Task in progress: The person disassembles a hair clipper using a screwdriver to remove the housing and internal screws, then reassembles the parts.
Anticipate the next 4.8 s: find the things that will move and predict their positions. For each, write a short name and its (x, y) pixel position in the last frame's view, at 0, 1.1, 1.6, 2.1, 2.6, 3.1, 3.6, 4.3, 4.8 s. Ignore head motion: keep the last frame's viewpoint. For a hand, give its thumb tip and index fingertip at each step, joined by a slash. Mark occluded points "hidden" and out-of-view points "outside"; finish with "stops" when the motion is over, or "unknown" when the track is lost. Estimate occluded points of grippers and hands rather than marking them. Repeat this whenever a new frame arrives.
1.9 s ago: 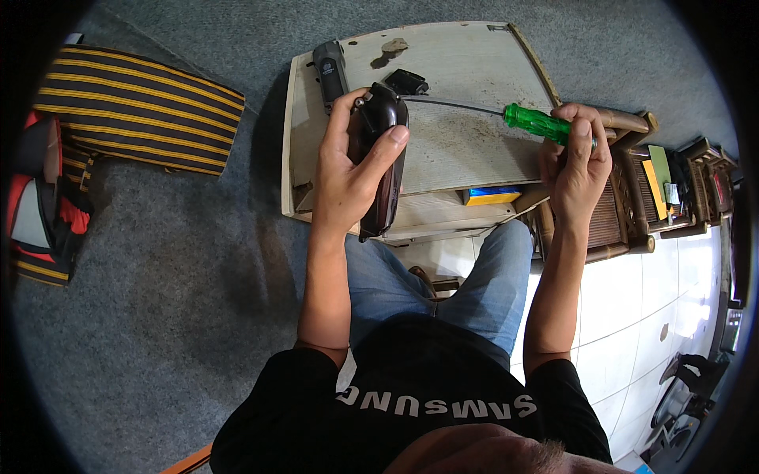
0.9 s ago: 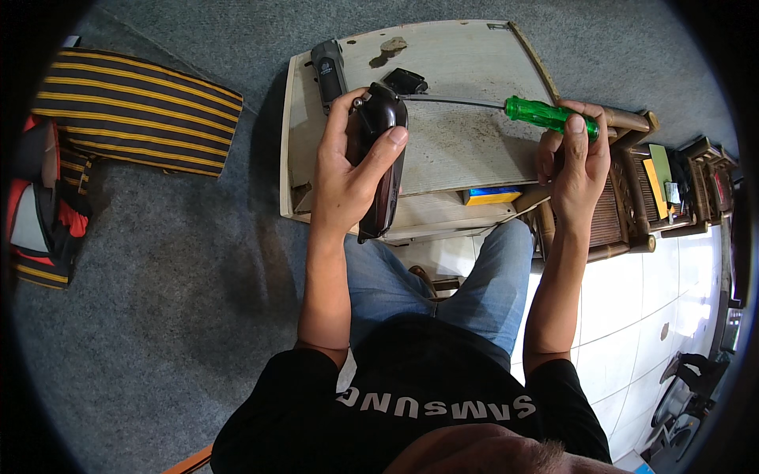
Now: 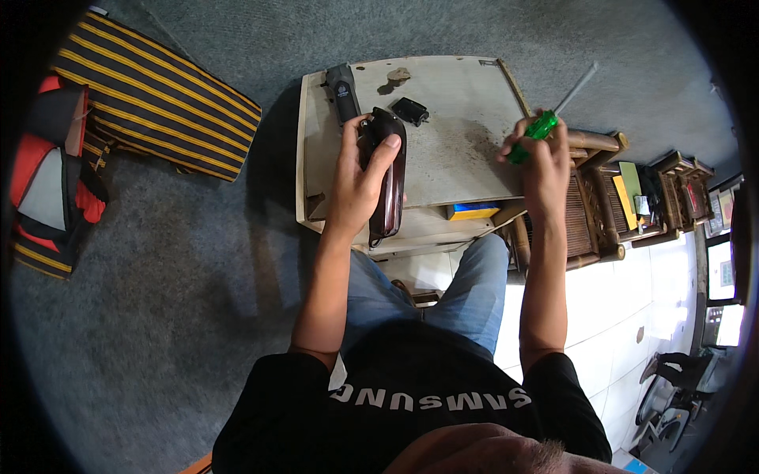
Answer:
dark maroon hair clipper: (388, 175) (376, 172) (377, 174) (376, 172) (376, 173) (377, 174) (376, 173) (385, 143) (364, 137)
green-handled screwdriver: (549, 118) (436, 121) (450, 132) (440, 137) (444, 130) (434, 136) (433, 135) (454, 135) (438, 156)
left hand: (396, 137)/(387, 123) (369, 125)/(372, 127) (365, 128)/(371, 133) (364, 125)/(372, 134) (364, 127)/(375, 135) (365, 128)/(373, 135) (365, 127)/(374, 136) (368, 96)/(383, 103) (323, 111)/(339, 104)
right hand: (527, 136)/(533, 114) (437, 131)/(436, 116) (455, 144)/(453, 128) (435, 144)/(440, 132) (441, 139)/(440, 124) (434, 144)/(437, 132) (440, 142)/(440, 130) (426, 152)/(426, 149) (420, 172)/(422, 166)

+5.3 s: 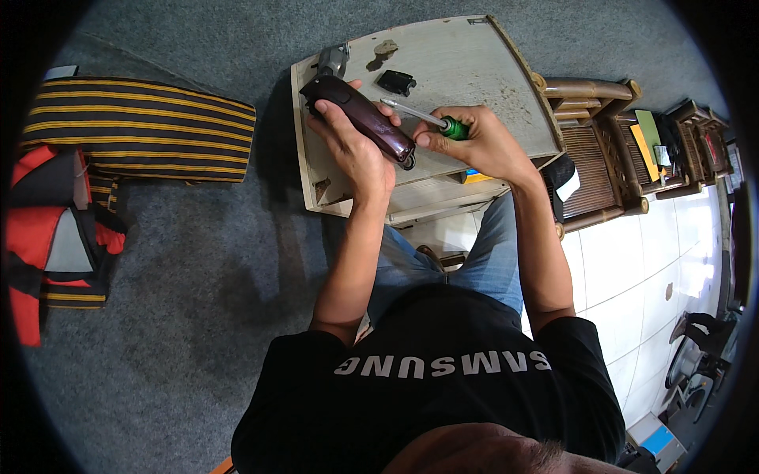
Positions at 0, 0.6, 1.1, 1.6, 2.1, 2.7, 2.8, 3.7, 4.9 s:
green-handled screwdriver: (439, 122) (434, 124) (431, 130) (430, 132) (431, 135) (427, 134) (430, 131) (439, 113) (481, 86)
left hand: (317, 101)/(342, 87) (315, 104)/(334, 88) (316, 104)/(348, 88) (316, 103)/(353, 86) (319, 102)/(355, 84) (332, 97)/(362, 84) (344, 98)/(365, 85) (355, 96)/(350, 87) (343, 91)/(356, 87)
right hand: (421, 144)/(422, 136) (418, 147)/(422, 138) (416, 145)/(427, 139) (417, 147)/(430, 142) (418, 151)/(433, 142) (416, 151)/(433, 142) (417, 148)/(432, 142) (419, 135)/(433, 130) (506, 107)/(503, 88)

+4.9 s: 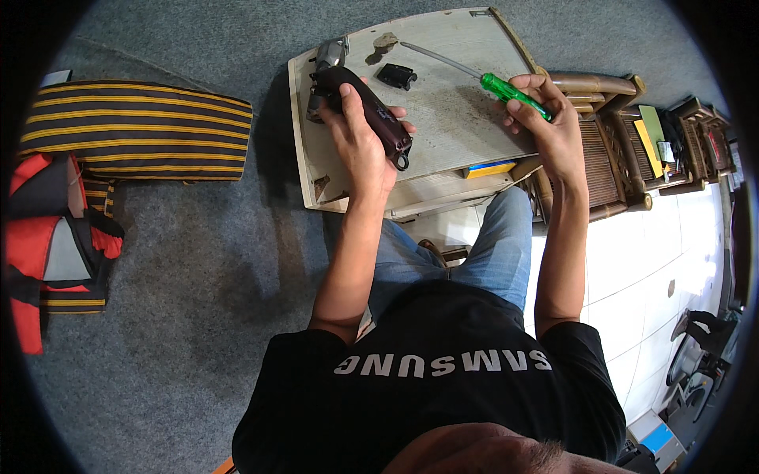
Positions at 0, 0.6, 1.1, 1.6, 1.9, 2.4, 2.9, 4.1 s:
green-handled screwdriver: (484, 79) (514, 99) (499, 105) (494, 107) (493, 107) (494, 112) (492, 117) (490, 121)
left hand: (340, 86)/(354, 81) (346, 85)/(355, 83) (353, 84)/(356, 83) (360, 83)/(358, 82) (360, 83)/(358, 82) (361, 83)/(357, 82) stops
right hand: (510, 101)/(507, 82) (553, 72)/(533, 84) (537, 75)/(515, 90) (532, 77)/(509, 91) (530, 78)/(508, 91) (529, 88)/(514, 90) (526, 97)/(535, 86) (565, 96)/(531, 88)

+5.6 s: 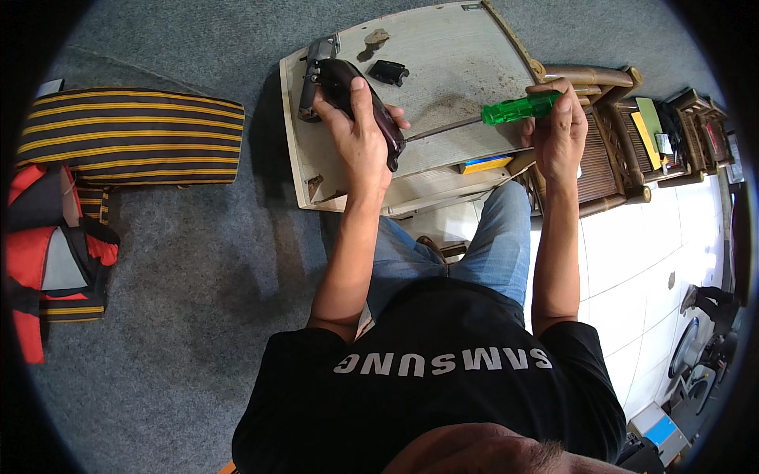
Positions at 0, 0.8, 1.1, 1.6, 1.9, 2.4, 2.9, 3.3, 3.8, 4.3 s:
right hand: (562, 92)/(531, 93) (557, 87)/(536, 79) (554, 91)/(532, 77) (556, 92)/(534, 92) (545, 83)/(529, 88) (562, 89)/(535, 87) (567, 92)/(529, 77) (552, 89)/(532, 89) (561, 88)/(531, 87) (579, 104)/(536, 83)

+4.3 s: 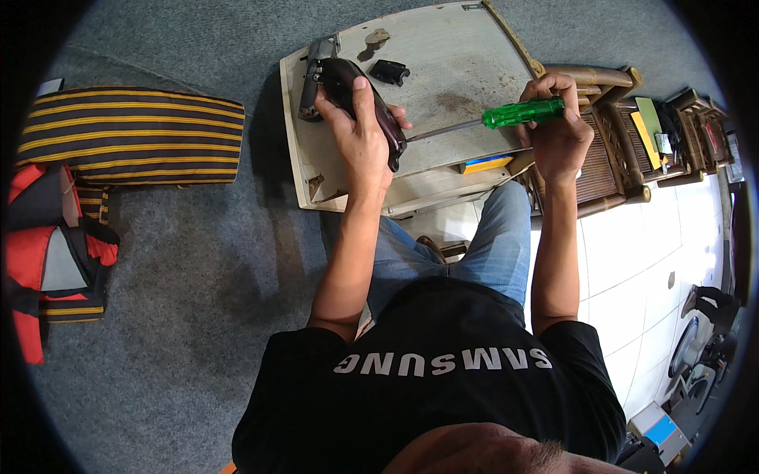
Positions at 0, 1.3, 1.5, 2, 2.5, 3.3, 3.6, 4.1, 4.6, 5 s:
right hand: (580, 104)/(537, 83) (558, 90)/(533, 91) (561, 92)/(532, 89) (565, 98)/(531, 91) (566, 102)/(531, 89) (561, 103)/(535, 99) (560, 92)/(529, 87) (557, 93)/(531, 89) (549, 96)/(536, 105) (555, 96)/(535, 84)

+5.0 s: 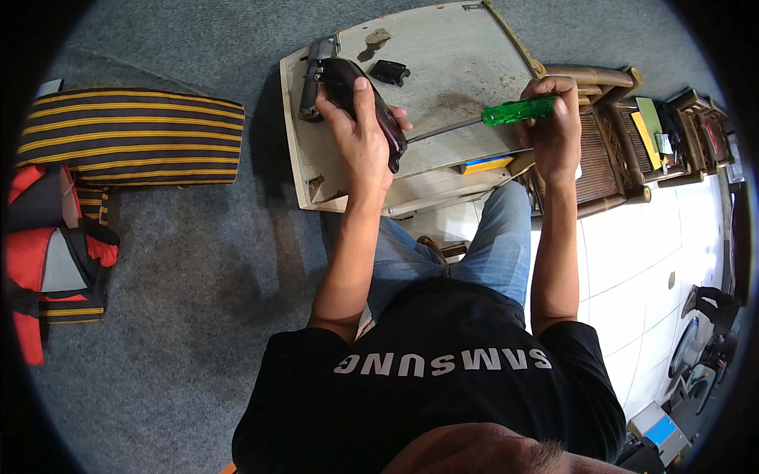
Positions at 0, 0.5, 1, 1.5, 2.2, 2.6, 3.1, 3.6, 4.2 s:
right hand: (556, 97)/(535, 85) (543, 95)/(529, 92) (564, 93)/(537, 82) (551, 92)/(526, 80) (564, 100)/(529, 68) (560, 100)/(542, 72) (558, 94)/(538, 70) (555, 91)/(544, 91) (509, 72)/(513, 82)

